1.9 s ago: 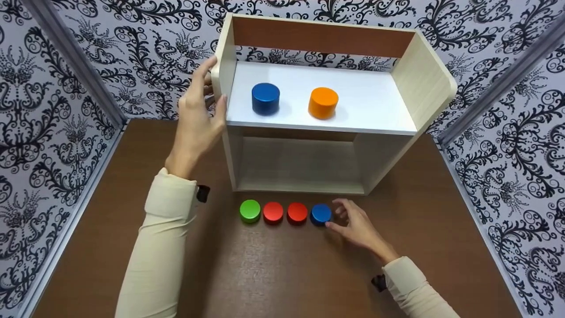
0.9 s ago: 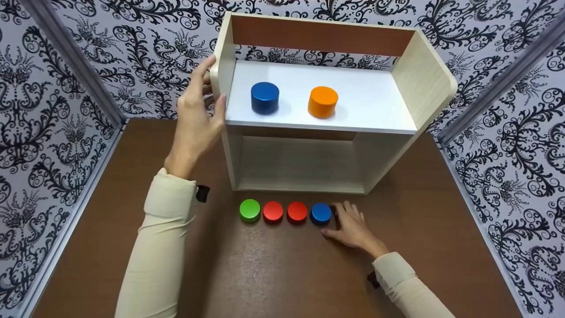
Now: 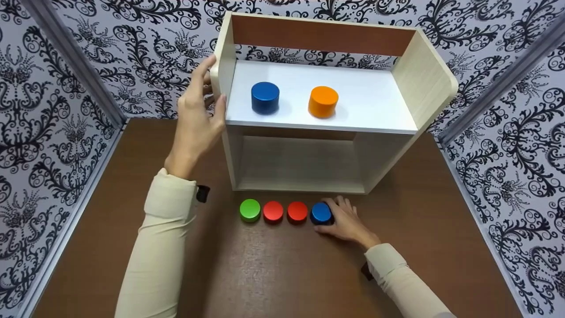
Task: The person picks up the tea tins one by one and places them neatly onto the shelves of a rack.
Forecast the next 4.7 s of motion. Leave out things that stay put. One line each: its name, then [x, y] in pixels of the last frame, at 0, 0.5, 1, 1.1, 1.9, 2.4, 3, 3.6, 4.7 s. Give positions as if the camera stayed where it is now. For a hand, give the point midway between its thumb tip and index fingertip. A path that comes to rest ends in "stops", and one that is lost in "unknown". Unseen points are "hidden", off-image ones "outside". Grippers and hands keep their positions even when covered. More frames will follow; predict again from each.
blue tea tin: [321, 214] [323, 214] [328, 215] [330, 212] [344, 195] [359, 179] [375, 150] [383, 113] [378, 105]
right hand: [319, 217] [320, 218] [325, 218] [327, 215] [338, 202] [353, 186] [367, 157] [374, 119] [374, 110]

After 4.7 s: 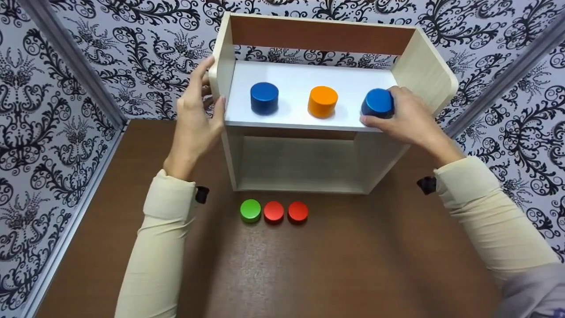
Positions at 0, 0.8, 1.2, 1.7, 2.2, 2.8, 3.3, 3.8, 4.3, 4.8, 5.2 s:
right hand: [374, 109] [374, 108] [375, 108] [373, 107] [373, 108] [374, 104] [380, 104] [385, 116] [381, 141] [365, 167] [352, 183]

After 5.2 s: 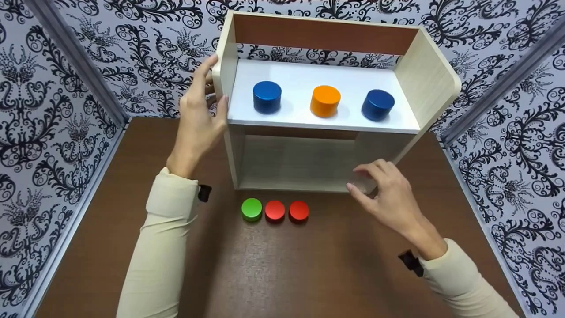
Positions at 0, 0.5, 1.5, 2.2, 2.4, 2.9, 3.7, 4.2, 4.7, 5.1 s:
right hand: [353, 183] [339, 200] [320, 220] [315, 229] [313, 228] [311, 222] [301, 215] stops

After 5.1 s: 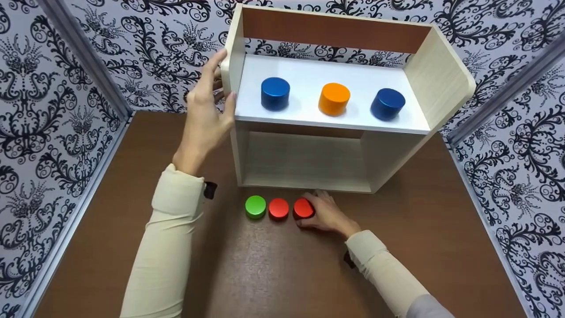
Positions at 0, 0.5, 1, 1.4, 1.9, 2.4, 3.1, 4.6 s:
red tea tin: [303, 208] [299, 189] [289, 176] [287, 170] stops
right hand: [301, 212] [295, 195] [286, 181] [285, 176] [283, 176] [281, 176] [281, 176] [298, 190]

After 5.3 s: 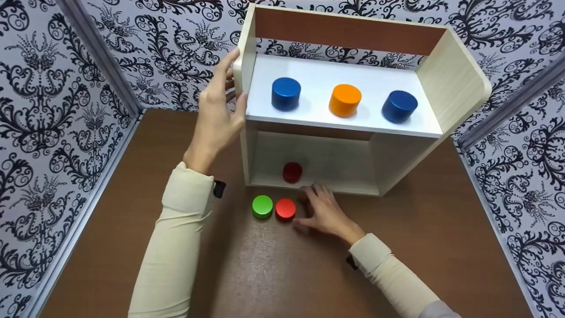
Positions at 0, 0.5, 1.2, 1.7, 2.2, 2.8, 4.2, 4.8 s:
red tea tin: [285, 209] [285, 209] [285, 209] [285, 209] [286, 210] [298, 207] [317, 175] [315, 173]
right hand: [298, 208] [293, 214] [285, 213] [282, 213] [284, 214] [295, 211] [314, 179] [314, 180]

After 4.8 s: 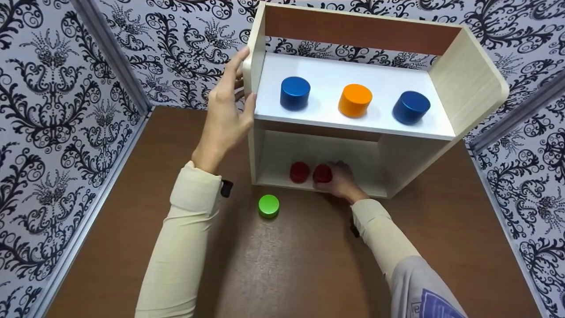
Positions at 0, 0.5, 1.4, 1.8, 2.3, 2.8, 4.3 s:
right hand: [321, 180] [321, 179] [324, 179] [332, 185] [336, 193] [326, 204] [282, 216]

